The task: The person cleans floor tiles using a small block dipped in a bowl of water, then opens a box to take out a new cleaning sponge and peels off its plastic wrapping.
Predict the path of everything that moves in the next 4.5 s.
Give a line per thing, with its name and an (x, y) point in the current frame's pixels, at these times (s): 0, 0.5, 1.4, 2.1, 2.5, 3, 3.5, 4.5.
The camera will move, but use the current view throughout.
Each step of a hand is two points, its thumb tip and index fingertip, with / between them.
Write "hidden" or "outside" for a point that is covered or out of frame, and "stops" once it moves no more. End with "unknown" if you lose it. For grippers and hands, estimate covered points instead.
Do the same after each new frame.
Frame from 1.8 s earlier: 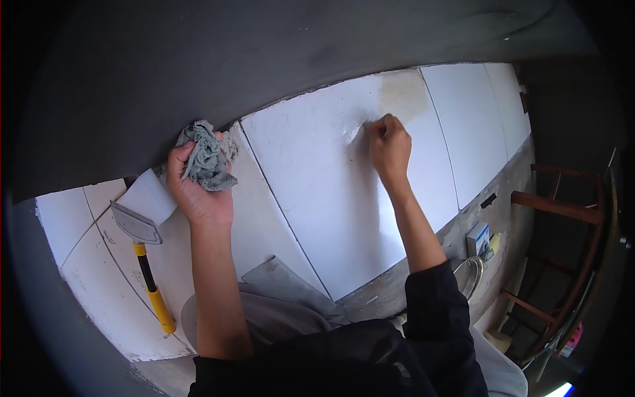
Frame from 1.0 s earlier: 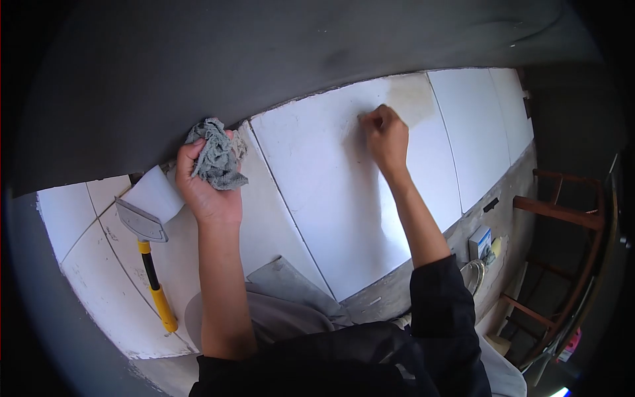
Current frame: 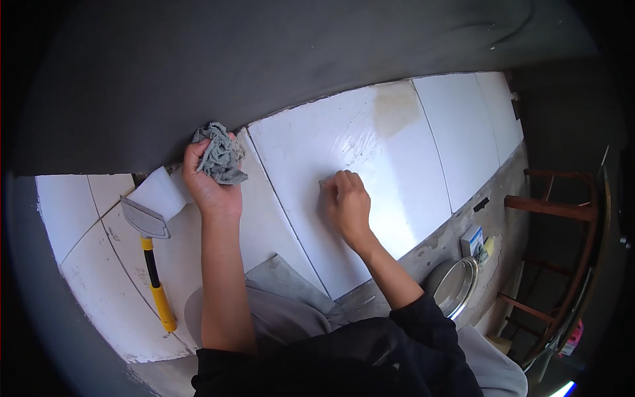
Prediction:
crumpled gray rag: (219, 155) (216, 158) (246, 188) (248, 184) (249, 183) (255, 177) (234, 162) (230, 161)
small worn pumice piece: (323, 184) (367, 220) (445, 280) (444, 283) (449, 282) (415, 231) (339, 140) (355, 104)
left hand: (199, 140)/(211, 129) (197, 143)/(210, 132) (236, 170)/(243, 164) (238, 167)/(247, 159) (237, 164)/(247, 155) (246, 159)/(255, 151) (221, 144)/(233, 135) (215, 148)/(231, 133)
right hand: (328, 186)/(332, 190) (368, 223)/(368, 226) (447, 282)/(446, 284) (445, 285)/(449, 282) (449, 285)/(453, 280) (418, 235)/(416, 229) (346, 143)/(346, 142) (359, 104)/(362, 105)

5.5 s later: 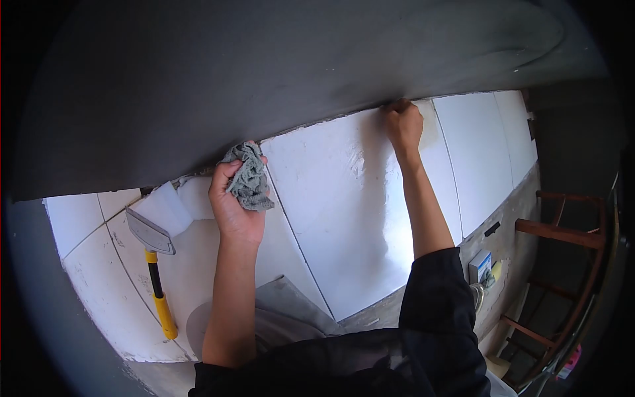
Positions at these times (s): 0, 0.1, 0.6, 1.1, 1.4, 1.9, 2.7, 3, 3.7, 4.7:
crumpled gray rag: (249, 177) (249, 177) (248, 177) (248, 175) (248, 176) (247, 174) (267, 197) (271, 222) (326, 294) (339, 319)
small worn pumice piece: (388, 108) (377, 112) (386, 109) (389, 112) (380, 108) (401, 122) (511, 307) (499, 310) (456, 301) (456, 301)
left hand: (232, 160)/(247, 143) (233, 159)/(248, 143) (231, 159)/(246, 143) (230, 159)/(246, 142) (230, 159)/(245, 142) (229, 157)/(246, 140) (262, 176)/(271, 167) (268, 203)/(276, 193) (333, 288)/(342, 263) (343, 315)/(354, 294)
right hand: (390, 109)/(389, 107) (382, 112)/(383, 109) (389, 109)/(391, 108) (396, 113)/(396, 112) (386, 109)/(390, 107) (407, 123)/(400, 122) (510, 304)/(509, 301) (497, 307)/(496, 306) (466, 313)/(466, 308) (462, 315)/(461, 310)

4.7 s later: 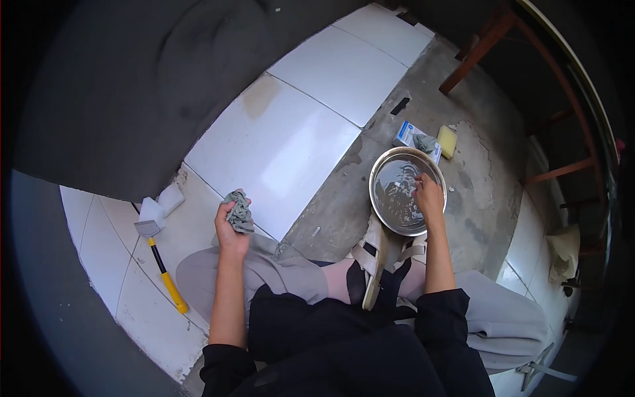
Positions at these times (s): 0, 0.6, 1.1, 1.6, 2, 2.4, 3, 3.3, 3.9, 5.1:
crumpled gray rag: (239, 212) (239, 210) (241, 205) (243, 205) (244, 203) (243, 204) (231, 210) (247, 237) (256, 235) (255, 237)
small gray cloth wad: (425, 143) (425, 143) (425, 143) (425, 143) (425, 143) (425, 143) (425, 143) (423, 136) (453, 131) (453, 133)
left hand: (230, 202)/(239, 190) (231, 200)/(240, 189) (233, 196)/(243, 185) (234, 196)/(243, 185) (236, 193)/(245, 184) (234, 194)/(243, 184) (235, 213)/(229, 202) (253, 248)/(245, 231) (257, 236)/(251, 232) (255, 233)/(251, 232)
right hand: (418, 181)/(417, 180) (414, 184)/(417, 170) (400, 194)/(408, 169) (389, 187)/(404, 165) (415, 183)/(417, 172) (410, 180)/(410, 175) (430, 151)/(434, 145) (417, 138)/(424, 130) (453, 131)/(459, 126) (426, 149)/(438, 149)

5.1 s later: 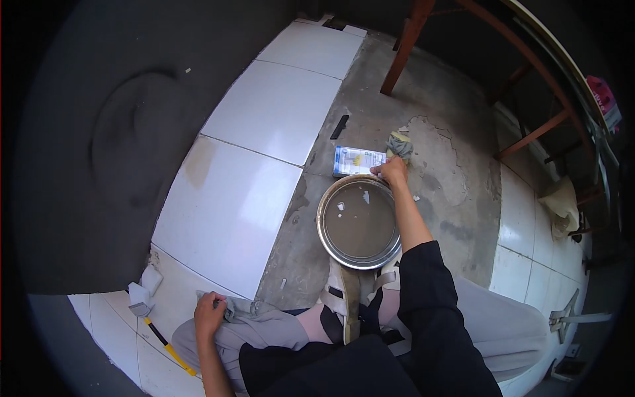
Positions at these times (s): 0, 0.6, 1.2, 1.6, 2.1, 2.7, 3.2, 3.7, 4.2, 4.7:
blue and white cardboard box: (359, 162) (357, 161) (354, 164) (361, 154) (364, 143) (244, 267) (230, 280) stops
left hand: (224, 303)/(221, 301) (223, 303)/(221, 301) (223, 303)/(222, 301) (224, 304)/(221, 302) (223, 305)/(220, 301) (264, 279)/(218, 260) (256, 282)/(207, 270) (253, 280)/(214, 268) stops
right hand: (372, 172)/(386, 166) (370, 167)/(381, 154) (378, 165)/(378, 146) (383, 168)/(387, 148) (378, 161)/(388, 143) (242, 290)/(237, 256) (224, 293)/(220, 270) (247, 273)/(238, 264) (240, 292)/(239, 272) (241, 293)/(245, 275)

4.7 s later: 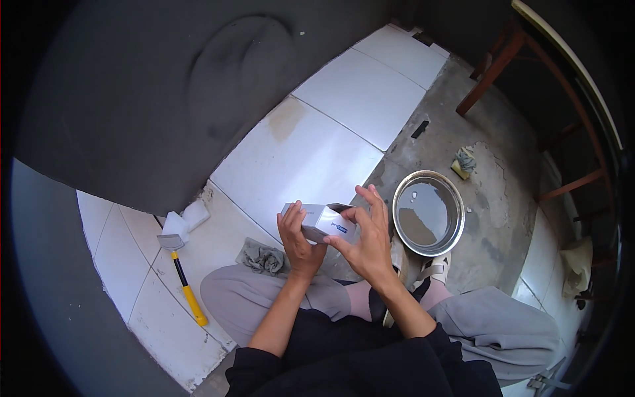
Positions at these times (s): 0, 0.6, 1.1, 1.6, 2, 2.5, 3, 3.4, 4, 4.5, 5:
blue and white cardboard box: (320, 223) (304, 226) (309, 192) (323, 220) (346, 226) (352, 218) (351, 236) (346, 235) (354, 235) (360, 238) (364, 232)
plastic-wrapped white cleaning block: hidden hidden hidden hidden hidden (421, 208) (447, 195) (505, 203) (467, 239) (471, 235) (471, 235)
left hand: (330, 230)/(304, 211) (311, 230)/(285, 217) (295, 208)/(347, 189) (333, 256)/(380, 217) (308, 237)/(377, 207) (348, 239)/(341, 202) (361, 246)/(341, 219) (352, 243)/(340, 237) (354, 244)/(345, 230) (356, 243)/(348, 225) (362, 255)/(347, 223)
right hand: (331, 237)/(346, 218) (310, 275)/(306, 264) (347, 231)/(340, 214) (340, 249)/(329, 227) (379, 237)/(381, 223) (447, 205)/(447, 192) (484, 197)/(477, 189) (524, 195)/(517, 193) (481, 221)/(484, 223) (416, 196)/(415, 188) (380, 228)/(380, 212)

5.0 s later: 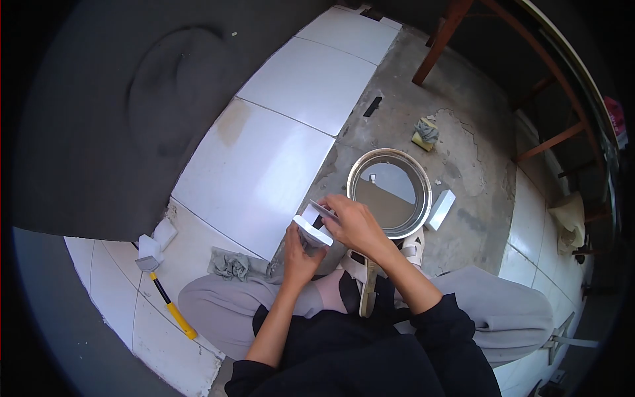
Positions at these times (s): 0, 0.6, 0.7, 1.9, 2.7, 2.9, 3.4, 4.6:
blue and white cardboard box: (315, 226) (316, 246) (316, 246) (313, 246) (301, 238) (298, 238) (307, 247) (303, 231)
left hand: (321, 249)/(299, 219) (317, 240)/(304, 221) (317, 241)/(304, 220) (296, 249)/(291, 246) (285, 235)/(281, 234) (283, 229)/(281, 234) (290, 227)/(286, 230) (291, 225)/(290, 219)
right hand: (327, 220)/(324, 203) (317, 225)/(330, 213) (317, 227)/(333, 215) (315, 241)/(327, 217) (318, 222)/(318, 222) (314, 237)/(316, 218) (319, 265)/(305, 216) (318, 253)/(315, 251)

